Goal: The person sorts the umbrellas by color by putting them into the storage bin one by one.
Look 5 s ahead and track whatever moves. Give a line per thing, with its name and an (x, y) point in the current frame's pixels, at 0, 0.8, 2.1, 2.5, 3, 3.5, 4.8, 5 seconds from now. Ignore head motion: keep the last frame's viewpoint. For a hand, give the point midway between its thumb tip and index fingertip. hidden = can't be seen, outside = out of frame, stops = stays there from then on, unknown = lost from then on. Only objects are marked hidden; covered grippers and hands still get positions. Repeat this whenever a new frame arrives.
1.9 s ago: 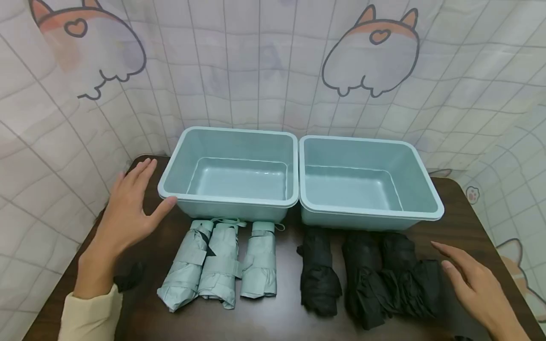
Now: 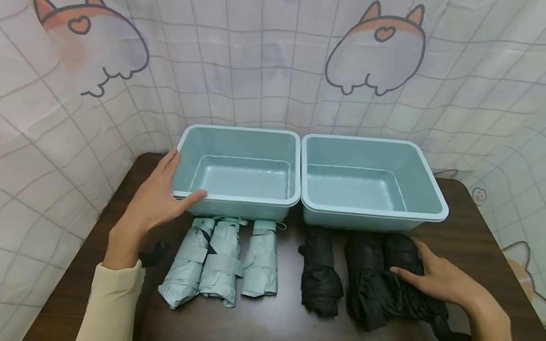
black folded umbrella: (414, 279) (415, 279) (418, 280) (426, 279) (431, 280) (438, 279) (448, 248) (451, 235)
right hand: (398, 247) (398, 247) (401, 249) (410, 247) (412, 248) (419, 249) (430, 230) (433, 218)

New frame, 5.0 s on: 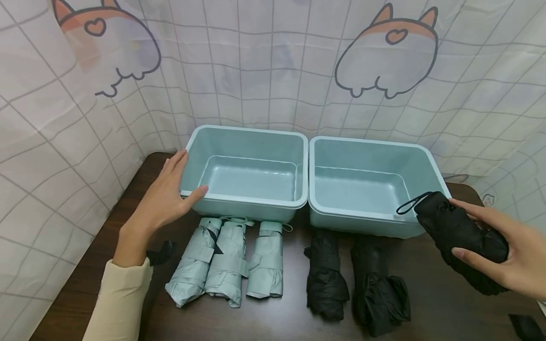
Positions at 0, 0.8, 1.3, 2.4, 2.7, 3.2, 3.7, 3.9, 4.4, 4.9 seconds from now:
black folded umbrella: (462, 241) (442, 192) (425, 175) (388, 172) (373, 189) stops
right hand: (444, 223) (427, 182) (413, 171) (383, 158) (381, 160) (390, 162) (391, 167) (391, 174) (400, 199) (396, 234)

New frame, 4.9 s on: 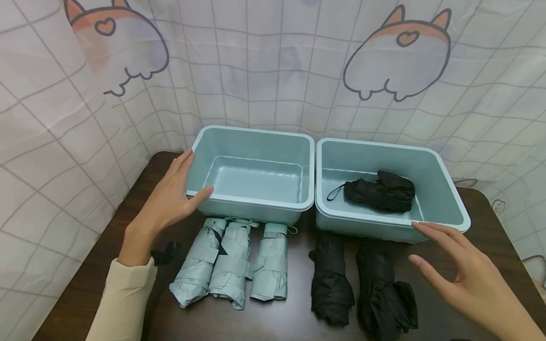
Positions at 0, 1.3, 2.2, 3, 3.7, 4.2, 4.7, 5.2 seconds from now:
black folded umbrella: (383, 290) (380, 288) (388, 290) (389, 292) (390, 292) (398, 289) (403, 287) (403, 286)
right hand: (404, 240) (374, 253) (379, 257) (380, 259) (379, 260) (389, 255) stops

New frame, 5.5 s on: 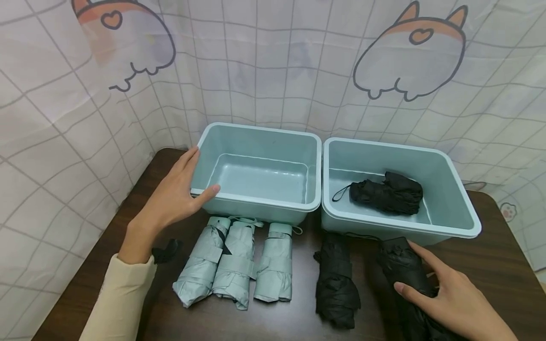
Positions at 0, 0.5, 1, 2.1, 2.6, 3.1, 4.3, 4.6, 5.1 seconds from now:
black folded umbrella: (412, 289) (418, 288) (423, 282) (433, 224) (432, 203) (425, 191) (418, 171) stops
right hand: (398, 254) (402, 260) (404, 255) (415, 201) (416, 188) (412, 177) (405, 170) stops

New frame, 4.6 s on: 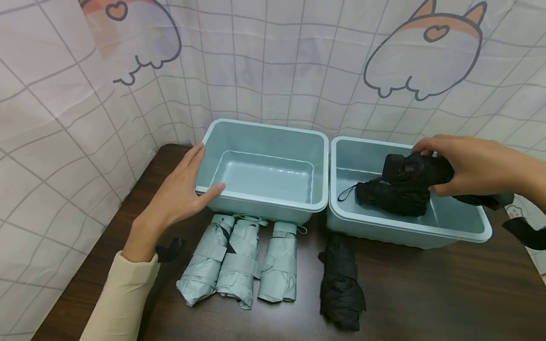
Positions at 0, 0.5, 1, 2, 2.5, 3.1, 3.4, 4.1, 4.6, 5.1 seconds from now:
black folded umbrella: (439, 176) (436, 176) (399, 213) stops
right hand: (414, 173) (412, 174) (412, 177) (402, 193) (393, 203) (381, 226) (369, 236) (343, 247) (337, 249) (335, 254)

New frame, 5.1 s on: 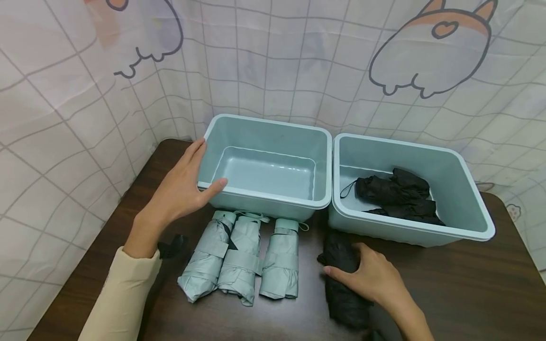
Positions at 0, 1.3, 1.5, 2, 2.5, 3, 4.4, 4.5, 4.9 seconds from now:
black folded umbrella: (345, 281) (350, 286) (355, 282) (366, 275) (375, 271) (386, 263) (405, 211) (405, 207) (413, 176)
right hand: (337, 252) (332, 267) (336, 268) (352, 271) (358, 265) (371, 260) (393, 215) (394, 211) (399, 176)

